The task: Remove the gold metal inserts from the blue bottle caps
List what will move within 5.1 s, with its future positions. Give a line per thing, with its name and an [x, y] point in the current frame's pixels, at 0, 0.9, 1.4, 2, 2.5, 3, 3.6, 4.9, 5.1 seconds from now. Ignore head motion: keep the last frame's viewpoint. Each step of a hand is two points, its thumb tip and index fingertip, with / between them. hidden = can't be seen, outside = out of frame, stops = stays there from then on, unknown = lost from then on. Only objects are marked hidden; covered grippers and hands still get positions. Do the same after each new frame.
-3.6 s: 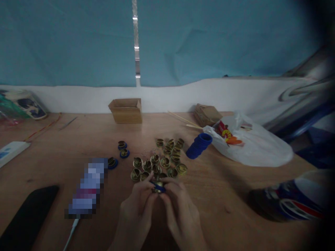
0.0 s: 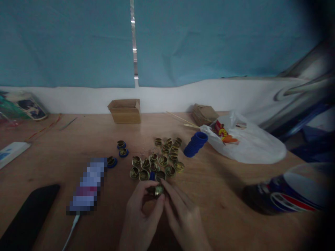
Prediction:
blue bottle cap ring: [152, 176] [154, 176] [115, 165] [135, 181] [174, 176] [211, 131] [202, 134] stops
gold metal insert: [158, 190] [162, 192] [124, 178] [138, 197] [164, 209] [134, 194] [137, 183] hidden hidden
blue bottle cap ring: [112, 163] [112, 163] [112, 163] [112, 163] [112, 163] [112, 163] [112, 163] [151, 178] [152, 180]
gold metal insert: [111, 160] [111, 160] [111, 160] [111, 160] [111, 160] [111, 160] [111, 160] [153, 177] [149, 181]
left hand: [159, 194]/[159, 185] [159, 202]/[164, 186] [124, 181]/[122, 171] [137, 202]/[141, 190] [159, 214]/[165, 199] [135, 198]/[138, 187] [137, 185]/[132, 174] [147, 180]/[145, 167] [151, 185]/[149, 172]
right hand: [169, 197]/[160, 182] [167, 192]/[160, 203] [170, 170]/[170, 184] [146, 147]/[146, 152] [179, 174]/[173, 166] [207, 134]/[210, 123] [208, 136]/[210, 126] [158, 192]/[157, 178] [158, 190]/[154, 184]

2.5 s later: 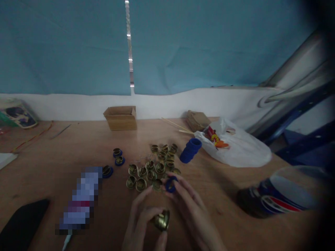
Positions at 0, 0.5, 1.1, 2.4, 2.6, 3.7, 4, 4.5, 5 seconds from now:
blue bottle cap ring: [171, 184] [203, 138] [196, 141] stops
gold metal insert: [162, 220] [130, 205] [134, 193] hidden hidden hidden hidden [132, 195] [132, 195]
blue bottle cap ring: [107, 173] [107, 173] [107, 173] [148, 187] [150, 190] [148, 199] [148, 202] [154, 200] [152, 198]
gold metal insert: [106, 169] [106, 169] [106, 169] [150, 186] [147, 191] [149, 204] [149, 206] [153, 203] [152, 195]
left hand: [157, 225]/[162, 209] [132, 209]/[134, 197] [134, 194]/[128, 183] [144, 190]/[142, 176] [149, 195]/[146, 180] [150, 205]/[148, 200] [148, 206]/[149, 201] [150, 203]/[153, 193] [142, 200]/[146, 194]
right hand: [176, 182]/[169, 174] [201, 141]/[202, 130] [201, 143]/[203, 133] [156, 202]/[154, 187] [155, 199]/[151, 193] [161, 204]/[156, 197] [161, 205]/[157, 204] [162, 204]/[158, 199] [159, 202]/[157, 195]

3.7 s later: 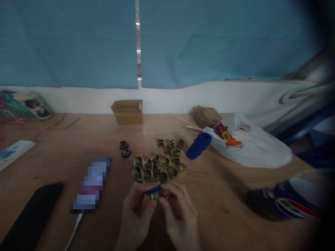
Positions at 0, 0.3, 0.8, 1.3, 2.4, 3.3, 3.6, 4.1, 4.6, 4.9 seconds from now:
blue bottle cap ring: [153, 190] [153, 193] [159, 192] [157, 190] [153, 209] [150, 148] stops
gold metal insert: [154, 195] [154, 197] [158, 195] [157, 188] [168, 183] [172, 188] [159, 181] [161, 198] [162, 206] [163, 206]
left hand: [155, 197]/[153, 192] [153, 198]/[155, 193] [155, 195]/[158, 186] [147, 192]/[151, 186] [155, 193]/[155, 198] [152, 151]/[150, 152] [155, 182]/[161, 177] [152, 188]/[163, 188] [158, 194]/[167, 201] [158, 195]/[167, 201]
right hand: [166, 196]/[161, 190] [166, 198]/[162, 196] [167, 197]/[163, 191] [164, 195]/[163, 187] [184, 188]/[177, 181] [181, 191]/[177, 183] [167, 204]/[160, 192] [166, 213]/[162, 202] [163, 217]/[168, 226] [164, 215]/[161, 225]

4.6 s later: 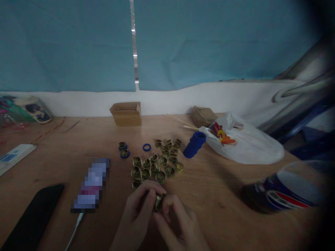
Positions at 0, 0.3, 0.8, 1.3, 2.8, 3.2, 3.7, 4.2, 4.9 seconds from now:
blue bottle cap ring: [147, 147] [147, 147] [147, 147] [147, 147] [200, 134] stops
gold metal insert: [159, 202] [160, 201] [129, 178] [125, 179] stops
blue bottle cap ring: [125, 155] [125, 155] [125, 155] [125, 155] [125, 155] [126, 154] [128, 157] [150, 179] [151, 181]
gold metal insert: [125, 153] [125, 153] [125, 153] [125, 153] [125, 153] [130, 158] [139, 165] [151, 175] [152, 186]
left hand: [155, 189]/[163, 196] [155, 190]/[164, 196] [128, 175]/[130, 172] [124, 178]/[125, 171] [124, 178]/[127, 171] [124, 156]/[128, 150] [131, 156]/[130, 153] [148, 178]/[147, 167] [152, 189]/[153, 178]
right hand: [160, 211]/[164, 220] [161, 209]/[158, 219] [174, 192]/[169, 205] [156, 150]/[159, 152] [197, 133]/[198, 130] [195, 155]/[191, 149] [174, 188]/[169, 187] [159, 190]/[158, 176] [162, 190]/[159, 180]

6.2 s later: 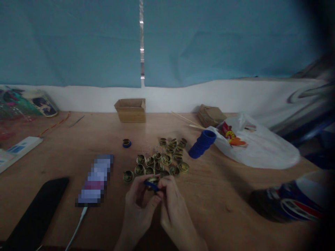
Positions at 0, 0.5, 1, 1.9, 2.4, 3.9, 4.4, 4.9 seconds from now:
blue bottle cap ring: [152, 185] [158, 190] [147, 188] [212, 132] stops
gold metal insert: [153, 182] [163, 186] [170, 190] [174, 193] [175, 193] [162, 189] [159, 186] [160, 185]
left hand: [160, 193]/[155, 179] [156, 187]/[156, 183] [146, 181]/[145, 182] [211, 125]/[208, 127] [214, 126]/[209, 129] [157, 179]/[164, 175] [157, 183]/[163, 181] [155, 183]/[163, 180]
right hand: [164, 192]/[158, 192] [168, 188]/[167, 192] [173, 188]/[175, 197] [178, 189]/[180, 202] [180, 188]/[180, 201] [158, 197]/[162, 202] [158, 192]/[159, 203] [158, 191]/[156, 201]

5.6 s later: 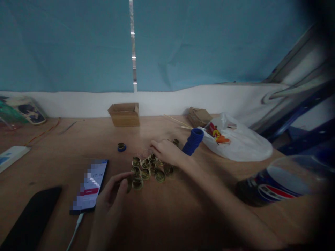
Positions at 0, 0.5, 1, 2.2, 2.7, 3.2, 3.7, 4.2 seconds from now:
gold metal insert: [129, 185] [127, 161] stops
blue bottle cap ring: [121, 149] [121, 149] [124, 147] [150, 176] [150, 171] [156, 171] [155, 177] [160, 177]
gold metal insert: [121, 145] [121, 145] hidden [148, 181] [151, 177] [157, 177] [155, 182] [160, 175]
left hand: [127, 178]/[130, 173] [130, 157]/[130, 158] [126, 148]/[124, 143] [143, 167]/[151, 161] [147, 174]/[154, 163] [157, 181]/[158, 171] [156, 184]/[158, 176] [155, 181]/[159, 171]
right hand: [153, 148]/[152, 151] [154, 145]/[151, 146] [160, 153]/[160, 157] [160, 175]/[156, 170] [156, 181]/[154, 169] [165, 180]/[163, 174] [166, 182]/[162, 178] [166, 182]/[164, 177]

